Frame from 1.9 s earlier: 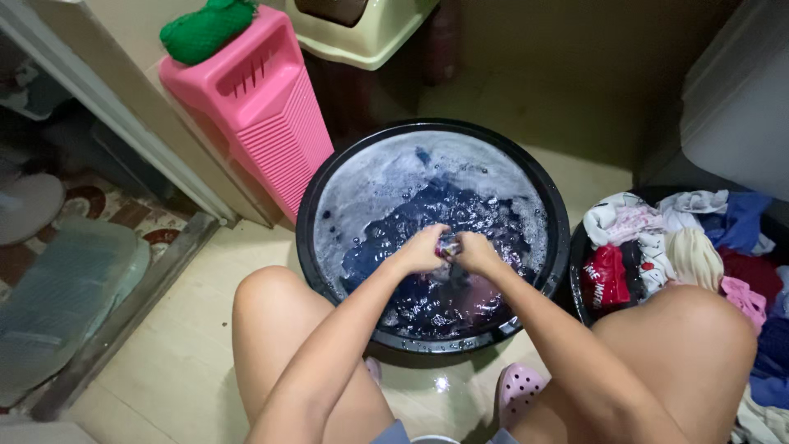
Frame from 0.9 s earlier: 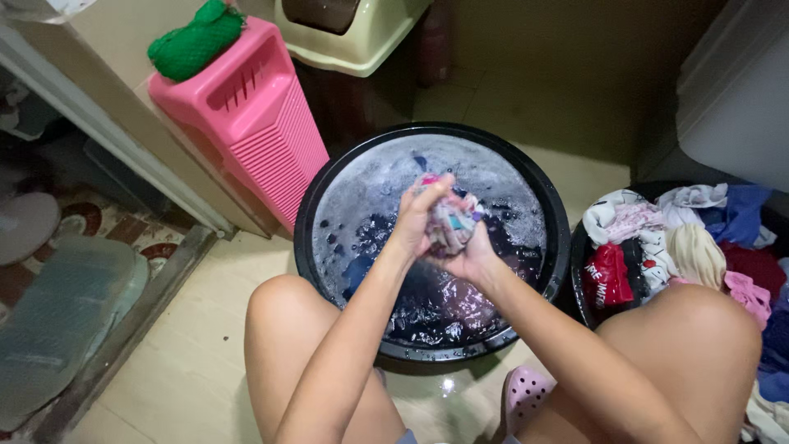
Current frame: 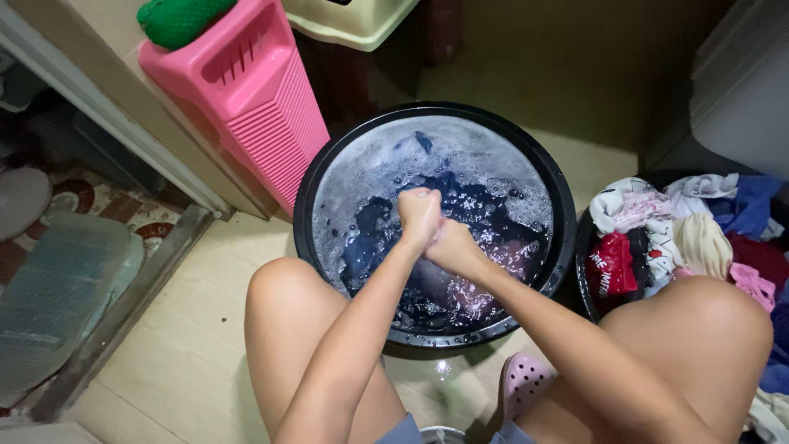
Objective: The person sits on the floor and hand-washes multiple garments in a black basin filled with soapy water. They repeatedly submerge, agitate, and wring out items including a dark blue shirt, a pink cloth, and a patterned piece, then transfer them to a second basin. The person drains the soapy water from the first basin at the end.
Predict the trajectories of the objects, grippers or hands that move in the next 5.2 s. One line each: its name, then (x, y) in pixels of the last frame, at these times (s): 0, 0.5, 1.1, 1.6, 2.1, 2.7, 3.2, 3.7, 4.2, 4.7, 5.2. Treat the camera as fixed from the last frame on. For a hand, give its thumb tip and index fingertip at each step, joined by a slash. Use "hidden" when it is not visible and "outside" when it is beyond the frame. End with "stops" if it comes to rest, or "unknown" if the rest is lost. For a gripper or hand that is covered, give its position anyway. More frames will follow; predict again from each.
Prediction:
white multicolored patterned cloth: (438, 229) (547, 194) (769, 275) stops
dark blue trousers: hidden (473, 213) (473, 213) (452, 229) (417, 211) (481, 222) (482, 211) (442, 237) (445, 239) (437, 283) (430, 297)
left hand: (433, 196)/(435, 209) (461, 192)/(461, 197) (457, 274)/(442, 255) (388, 299)/(379, 282) (407, 256)/(398, 239) (417, 238)/(394, 206) (346, 171)/(353, 154) (442, 266)/(401, 251) (430, 282)/(417, 274) (426, 243)/(406, 251) (412, 264)/(405, 270)
right hand: (418, 244)/(425, 236) (562, 224)/(583, 174) (529, 206)/(534, 184) (432, 200)/(457, 171) (438, 209)/(446, 203) (496, 104)/(508, 133) (584, 113)/(597, 136) (482, 252)/(499, 244) (468, 240)/(475, 247) (409, 279)/(406, 264) (408, 291)/(415, 280)

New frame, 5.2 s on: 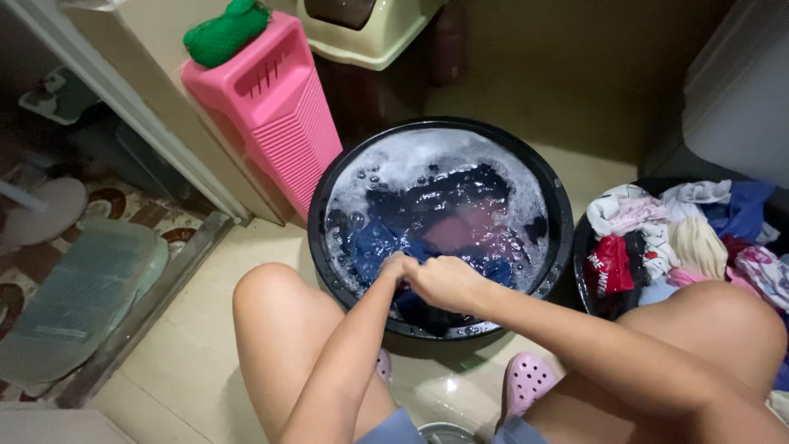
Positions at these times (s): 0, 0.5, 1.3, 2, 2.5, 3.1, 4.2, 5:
dark blue trousers: (434, 294) (443, 288) (457, 220) (453, 229) (446, 230) (443, 221) (453, 217) (457, 218)
left hand: (418, 267)/(412, 273) (455, 270)/(432, 252) (398, 171)/(400, 181) (430, 182)/(433, 187) (453, 229)/(426, 215) (420, 176)/(430, 178) (447, 213)/(437, 200) (451, 218)/(446, 201)
right hand: (414, 283)/(420, 273) (470, 281)/(476, 249) (519, 125)/(527, 133) (476, 203)/(499, 167) (482, 184)/(476, 186) (462, 199)/(467, 193) (475, 195)/(478, 197) (479, 191)/(490, 192)

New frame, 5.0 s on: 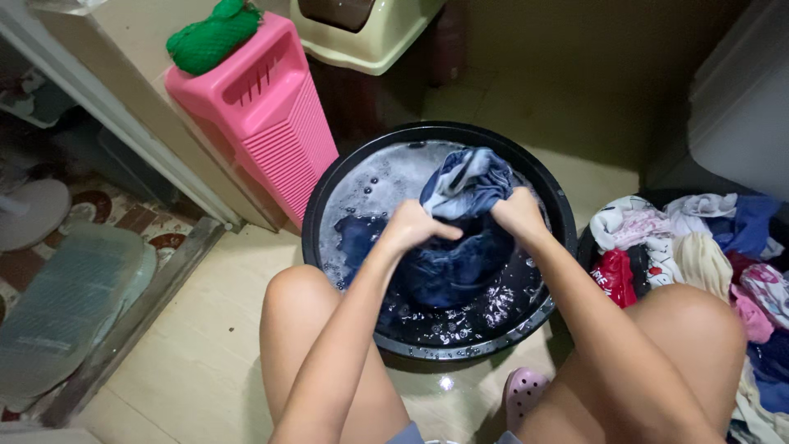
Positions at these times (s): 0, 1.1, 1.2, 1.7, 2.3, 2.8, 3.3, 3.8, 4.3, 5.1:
dark blue trousers: (459, 231) (447, 232) (447, 230) (459, 227) (448, 224) (444, 231) (442, 228) (441, 217) (434, 229) (471, 202)
left hand: (453, 232)/(447, 213) (422, 215)/(407, 214) (423, 209)/(414, 212) (450, 231)/(439, 220) (433, 199)/(447, 199) (434, 190)/(458, 199) (409, 173)/(431, 182) (351, 168)/(332, 194) (388, 222)/(358, 218) (379, 238)/(388, 246)
right hand: (482, 202)/(493, 203) (452, 230)/(457, 215) (461, 229)/(474, 207) (475, 217)/(482, 215) (480, 207)/(497, 169) (468, 218)/(460, 216) (517, 165)/(509, 168) (670, 143)/(652, 133) (570, 172)/(552, 186) (698, 117)/(631, 129)

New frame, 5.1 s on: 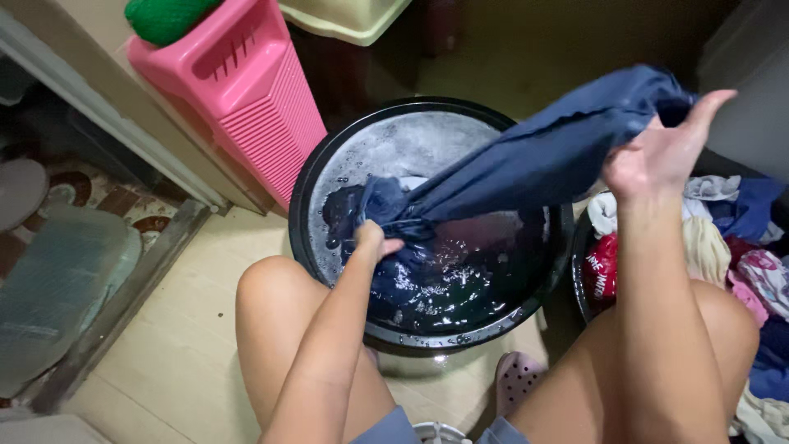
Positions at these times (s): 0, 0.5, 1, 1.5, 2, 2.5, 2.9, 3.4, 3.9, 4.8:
dark blue trousers: (469, 185) (427, 222) (436, 243) (435, 241) (452, 250) (451, 247) (444, 246) (449, 246) (439, 241) (447, 233)
left hand: (373, 221)/(382, 229) (371, 163)/(391, 169) (418, 222)/(420, 217) (387, 183)/(391, 182) (426, 223)/(410, 205) (423, 215)/(427, 196) (396, 202)/(387, 197) (423, 230)/(415, 212) (423, 208)/(426, 199) (426, 207)/(434, 195)
right hand: (715, 95)/(642, 108) (484, 183)/(478, 175) (441, 210)/(441, 208) (438, 218)/(441, 205) (459, 207)/(459, 209) (456, 210)/(469, 203) (439, 230)/(438, 211) (459, 195)/(460, 199) (444, 224)/(465, 189) (449, 211)/(478, 191)

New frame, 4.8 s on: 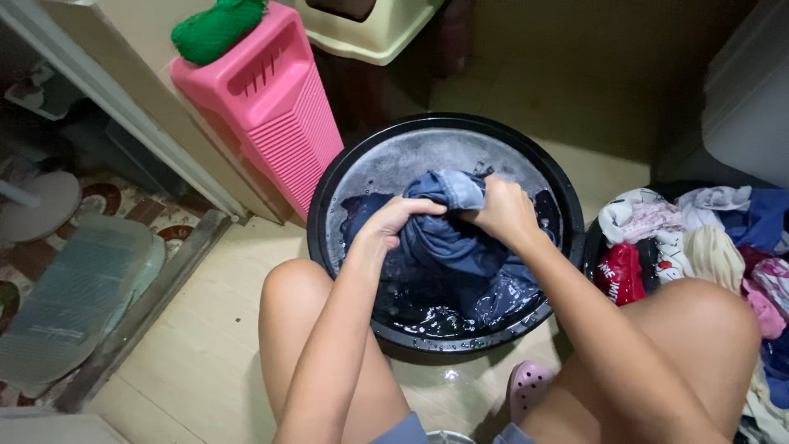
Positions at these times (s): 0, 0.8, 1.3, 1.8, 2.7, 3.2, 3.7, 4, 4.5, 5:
dark blue trousers: (456, 237) (463, 234) (455, 227) (469, 202) (442, 251) (450, 258) (453, 256) (460, 258) (480, 254) (472, 247)
left hand: (436, 211)/(443, 200) (440, 183)/(454, 189) (432, 171)/(460, 181) (374, 148)/(388, 152) (440, 267)/(420, 256) (435, 231)/(419, 234) (412, 184)/(413, 195) (441, 189)/(450, 209) (459, 250)/(447, 248) (421, 186)/(407, 196)
right hand: (457, 216)/(485, 196) (479, 196)/(497, 168) (450, 205)/(437, 207) (579, 133)/(568, 145) (467, 259)/(476, 233) (513, 175)/(509, 171) (475, 179)/(484, 179) (452, 217)/(473, 181) (530, 157)/(537, 146) (545, 185)/(534, 193)

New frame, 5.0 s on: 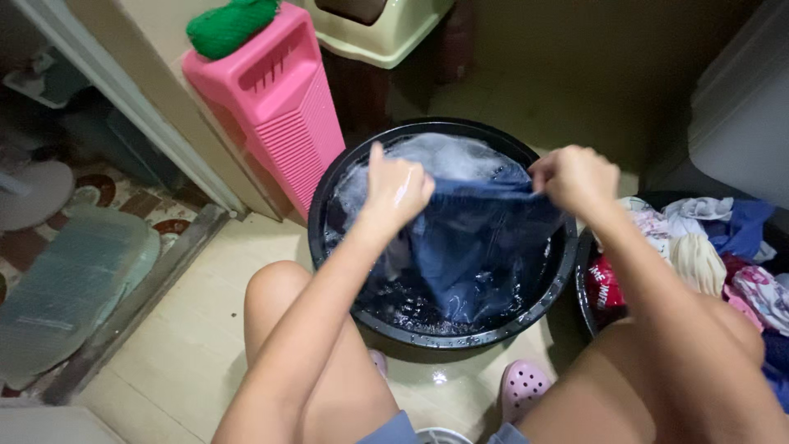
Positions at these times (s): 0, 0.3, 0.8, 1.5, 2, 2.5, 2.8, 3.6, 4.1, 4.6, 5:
dark blue trousers: (475, 241) (462, 258) (461, 259) (464, 195) (486, 161) (446, 229) (442, 241) (470, 219) (480, 198) (443, 249) (441, 249)
left hand: (428, 179)/(414, 188) (431, 243)/(427, 225) (433, 279)/(428, 247) (384, 76)/(409, 66) (407, 71)/(443, 44) (442, 274)/(440, 238) (432, 269)/(436, 249) (396, 125)/(405, 123) (387, 114)/(409, 90) (430, 296)/(430, 269) (430, 317)/(429, 289)
right hand: (548, 183)/(537, 190) (492, 245)/(485, 227) (473, 264)/(472, 244) (571, 81)/(533, 61) (615, 76)/(578, 43) (469, 274)/(477, 239) (466, 281)/(471, 258) (559, 146)/(542, 135) (578, 118)/(575, 91) (468, 302)/(473, 265) (471, 307)/(470, 277)

